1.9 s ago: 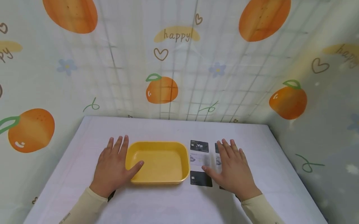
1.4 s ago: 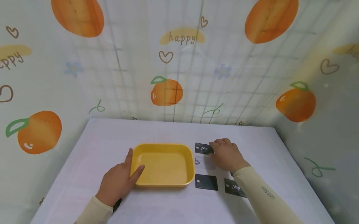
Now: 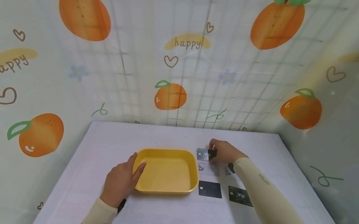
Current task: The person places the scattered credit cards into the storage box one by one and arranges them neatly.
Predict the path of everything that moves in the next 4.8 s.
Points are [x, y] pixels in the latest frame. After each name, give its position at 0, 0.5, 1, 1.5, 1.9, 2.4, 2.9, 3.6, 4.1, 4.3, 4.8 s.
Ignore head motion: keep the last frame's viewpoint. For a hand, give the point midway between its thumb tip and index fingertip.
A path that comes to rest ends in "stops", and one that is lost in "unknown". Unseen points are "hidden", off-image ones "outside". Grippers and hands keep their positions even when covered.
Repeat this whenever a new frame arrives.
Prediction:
black VIP card: [206, 155] [204, 152] [173, 152] [153, 162] [152, 165] [152, 168] stops
right hand: [219, 154] [218, 151] [189, 152] [169, 160] [167, 164] [171, 161] [215, 153] [227, 165] [225, 167] stops

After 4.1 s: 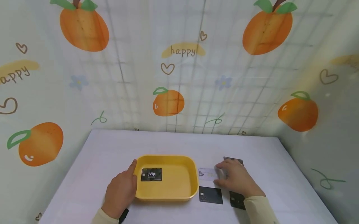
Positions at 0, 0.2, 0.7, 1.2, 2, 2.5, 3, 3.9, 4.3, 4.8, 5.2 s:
white card with diamond print: [208, 174] [208, 174] [208, 173] [209, 172] [209, 169] [198, 153] [176, 169] [175, 172] stops
right hand: [225, 172] [224, 172] [224, 173] [225, 172] [224, 168] [214, 155] [191, 165] [189, 168] [189, 166] [207, 161] [221, 187]

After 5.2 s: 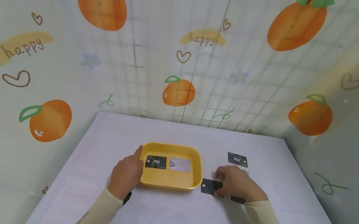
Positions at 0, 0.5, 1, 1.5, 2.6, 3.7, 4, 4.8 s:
plain black chip card: [212, 187] [213, 186] [215, 182] [217, 167] [158, 170] [156, 175] [157, 177] [158, 178]
right hand: [224, 182] [226, 185] [227, 182] [226, 169] [172, 167] [169, 170] [172, 168] [232, 174]

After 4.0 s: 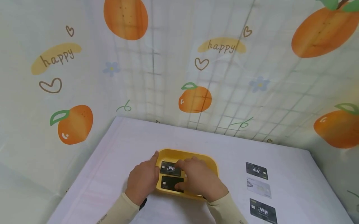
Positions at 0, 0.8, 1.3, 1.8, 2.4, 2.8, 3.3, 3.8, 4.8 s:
black VIP card: [263, 211] [263, 211] [264, 212] [262, 212] [261, 207] [260, 206] [251, 191] [220, 178] [198, 179]
right hand: [188, 175] [252, 186] [266, 205] [265, 207] [262, 204] [263, 203] [254, 188] [226, 174] [204, 176]

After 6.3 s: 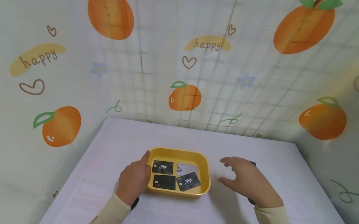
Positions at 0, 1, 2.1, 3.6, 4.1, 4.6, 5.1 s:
white card with diamond print: [247, 180] [248, 179] [248, 180] [197, 164] [177, 165] [162, 172] [162, 173]
right hand: [229, 169] [257, 179] [258, 180] [207, 162] [188, 164] [175, 168] [175, 166]

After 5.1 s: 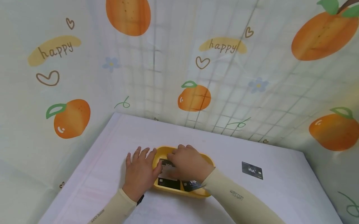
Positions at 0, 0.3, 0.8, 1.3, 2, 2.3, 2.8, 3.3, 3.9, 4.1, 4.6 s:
black VIP card: [252, 170] [252, 170] [252, 170] [253, 170] [253, 170] [254, 172] [256, 172] [253, 170] [222, 162] [209, 162] [194, 171]
right hand: [182, 167] [204, 159] [261, 167] [265, 168] [265, 170] [265, 171] [265, 171] [261, 170] [232, 161] [219, 160] [206, 170]

